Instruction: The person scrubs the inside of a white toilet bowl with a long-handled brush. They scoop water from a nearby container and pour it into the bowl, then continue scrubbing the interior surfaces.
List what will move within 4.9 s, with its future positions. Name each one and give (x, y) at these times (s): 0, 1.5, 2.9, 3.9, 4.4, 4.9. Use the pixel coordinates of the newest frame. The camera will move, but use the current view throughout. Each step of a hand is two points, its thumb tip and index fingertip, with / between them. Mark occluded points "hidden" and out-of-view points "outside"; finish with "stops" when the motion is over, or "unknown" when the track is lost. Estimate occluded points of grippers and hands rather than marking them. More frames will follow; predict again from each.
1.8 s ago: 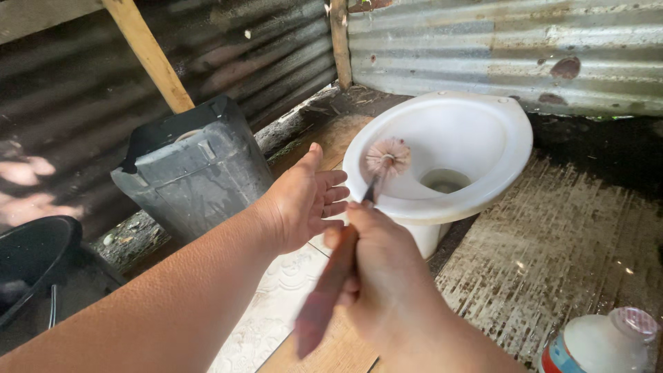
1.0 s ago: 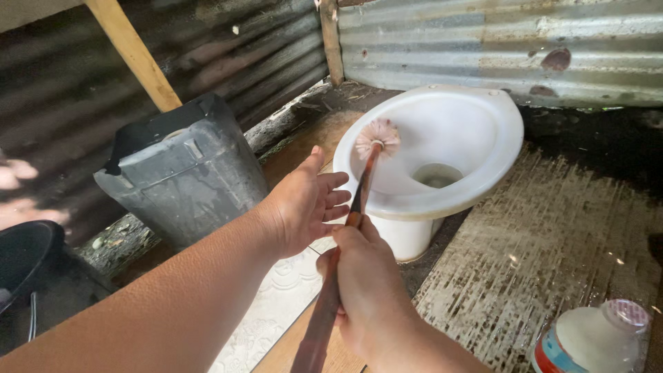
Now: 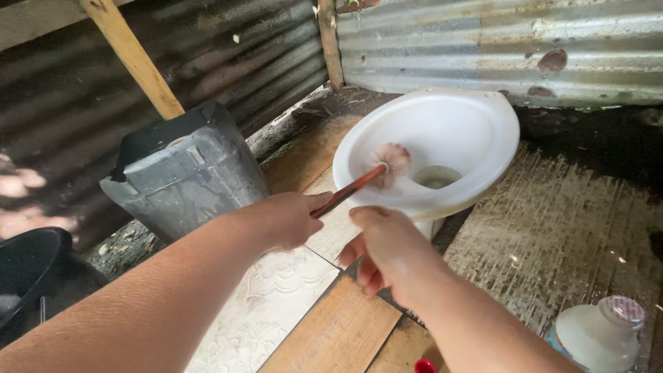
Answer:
toilet brush with long orange handle: (331, 202) (373, 188) (407, 231) (390, 207) (376, 209) (394, 209)
left hand: (319, 225)/(330, 198) (341, 199)/(361, 200) (378, 166)/(404, 200) (348, 146)/(364, 163) (343, 148)/(364, 166) (354, 147)/(378, 161)
right hand: (360, 216)/(352, 224) (397, 207)/(386, 214) (391, 203)/(380, 203) (382, 208)/(378, 203) (369, 223)/(359, 220) (389, 209)/(380, 209)

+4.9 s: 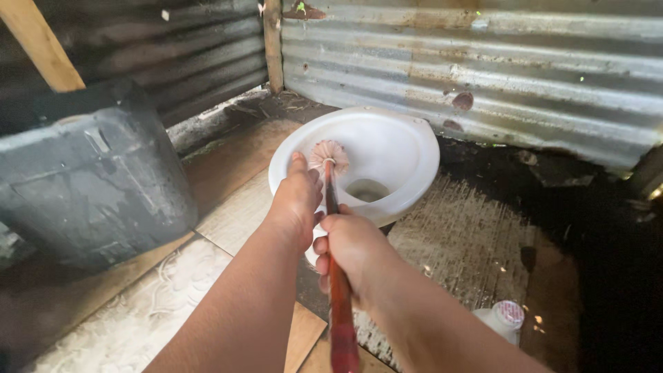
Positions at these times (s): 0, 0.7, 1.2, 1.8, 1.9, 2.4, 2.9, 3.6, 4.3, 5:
toilet brush with long orange handle: (334, 223) (341, 252) (302, 245) (341, 245) (351, 240) (326, 250) (348, 238) (346, 219) (321, 237) (319, 238)
left hand: (297, 154)/(318, 172) (305, 155)/(336, 172) (276, 151)/(296, 167) (277, 158)/(296, 179) (281, 159)/(300, 179) (313, 168)/(329, 196) (314, 172)/(312, 186) (270, 157)/(286, 167) (268, 165)/(290, 178) (271, 169)/(284, 179)
right hand: (328, 222)/(319, 222) (334, 227)/(328, 234) (295, 253)/(285, 242) (329, 228)/(323, 218) (335, 218)/(324, 212) (324, 224)/(312, 228) (339, 211)/(326, 220) (336, 227)/(345, 195) (314, 275)/(331, 234) (304, 248)/(317, 223)

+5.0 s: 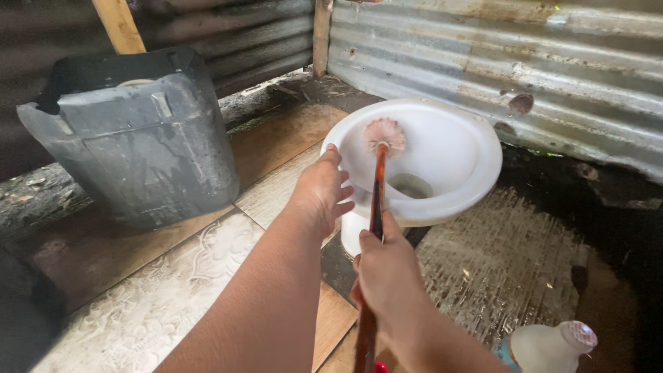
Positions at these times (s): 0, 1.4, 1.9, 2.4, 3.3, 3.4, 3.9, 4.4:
toilet brush with long orange handle: (376, 223) (224, 172) (235, 167) (254, 182) (285, 187) (286, 188) (295, 186) (307, 181)
gray cut-open plastic water container: (135, 140) (106, 130) (137, 130) (144, 141) (154, 148) (160, 153) (167, 158) (176, 161)
left hand: (330, 149)/(337, 161) (199, 123)/(170, 98) (196, 109)/(172, 92) (185, 107)/(171, 98) (208, 122)/(194, 120) (209, 124)/(196, 122) (223, 130)/(211, 125) (259, 129)/(260, 128)
right hand: (363, 232)/(374, 208) (204, 172)/(222, 154) (216, 175)/(235, 158) (238, 188)/(257, 174) (273, 196)/(290, 187) (274, 195)/(292, 186) (282, 187)/(299, 172) (295, 187)/(315, 175)

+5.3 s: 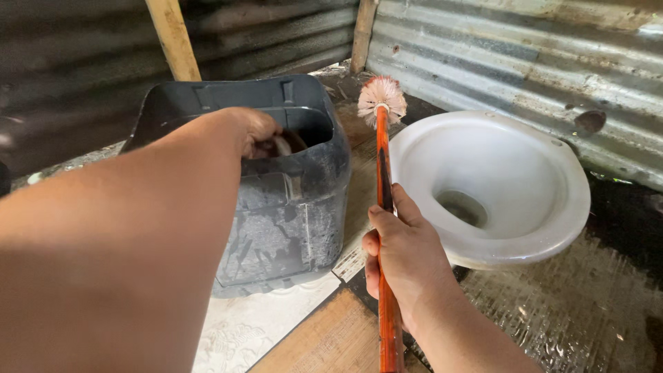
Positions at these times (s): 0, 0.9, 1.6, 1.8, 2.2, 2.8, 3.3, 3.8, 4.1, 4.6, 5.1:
toilet brush with long orange handle: (385, 207) (407, 202) (459, 180) (480, 187) (473, 243) (489, 241) (486, 238) (491, 208) (461, 181) (397, 89) (357, 108)
beige plastic water dipper: (280, 145) (233, 66) outside (346, 17) (393, 165) (423, 210) (454, 201) (487, 147) (426, 61) (289, 15) (252, 72)
left hand: (282, 126)/(285, 135) (179, 13)/outside outside outside (356, 83)/(331, 74) (326, 134)/(306, 149) (438, 235)/(450, 272) (419, 180)/(408, 219) (364, 124)/(372, 169) (223, 68)/(226, 123) (220, 83)/(216, 108)
right hand: (374, 204)/(384, 189) (399, 212)/(403, 185) (437, 191)/(423, 188) (472, 195)/(446, 191) (487, 244)/(431, 242) (464, 276)/(444, 256) (462, 245)/(450, 237) (471, 224)/(457, 208) (441, 185)/(431, 181) (374, 104)/(366, 97) (339, 118)/(333, 120)

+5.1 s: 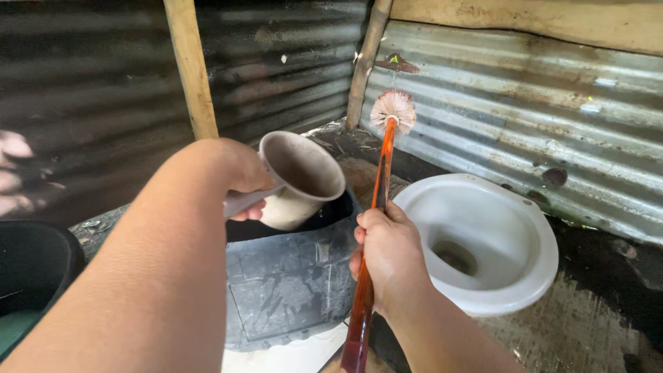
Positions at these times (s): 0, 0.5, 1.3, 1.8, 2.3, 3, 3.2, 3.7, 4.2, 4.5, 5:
toilet brush with long orange handle: (377, 207) (376, 223) (400, 228) (454, 252) (486, 281) (463, 308) (476, 322) (486, 315) (492, 325) (484, 331) (508, 327)
beige plastic water dipper: (298, 179) (296, 187) (292, 198) (346, 160) (440, 230) (432, 259) (425, 253) (423, 217) (416, 202) (415, 220) (439, 186)
left hand: (268, 182)/(264, 200) (296, 230)/(288, 235) (278, 192)/(274, 199) (317, 146)/(309, 165) (414, 226)/(409, 238) (412, 269)/(403, 280) (407, 260)/(401, 270) (412, 240)/(411, 245) (406, 253)/(396, 240) (400, 268)/(389, 244) (409, 253)/(413, 221)
right hand: (364, 215)/(359, 215) (363, 227)/(360, 220) (387, 230)/(386, 232) (452, 231)/(444, 242) (482, 257)/(470, 269) (461, 291)/(449, 296) (469, 298)/(452, 296) (480, 304)/(464, 298) (483, 302)/(477, 287) (481, 318)/(470, 303) (501, 308)/(491, 316)

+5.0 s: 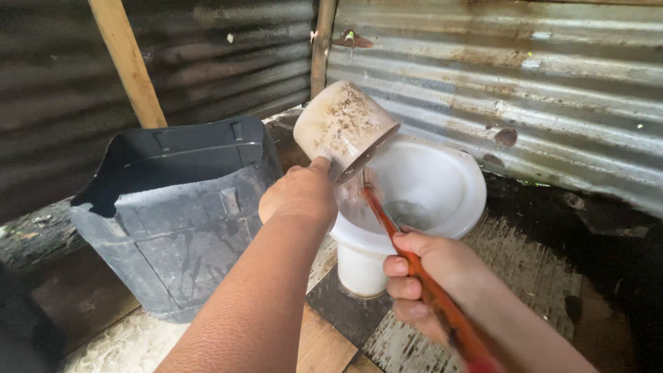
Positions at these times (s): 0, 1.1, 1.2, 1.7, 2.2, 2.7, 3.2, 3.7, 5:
toilet brush with long orange handle: (409, 257) (401, 217) (387, 215) (360, 244) (347, 246) (349, 249) (361, 243) (358, 264) (387, 272)
beige plastic water dipper: (345, 130) (340, 111) (318, 92) (189, 110) (200, 146) (206, 150) (194, 177) stops
left hand: (317, 197)/(326, 169) (310, 182)/(316, 149) (292, 163)/(298, 128) (167, 143)/(156, 145) (194, 163)/(189, 171) (200, 168)/(191, 171) (189, 152)/(177, 144) (330, 187)/(327, 191) (364, 214)/(366, 210)
right hand: (403, 240)/(394, 249) (389, 204)/(386, 204) (385, 197)/(383, 197) (359, 227)/(342, 224) (344, 248)/(336, 250) (343, 254)/(338, 247) (353, 226)/(346, 225) (355, 239)/(344, 247) (383, 250)/(373, 261)

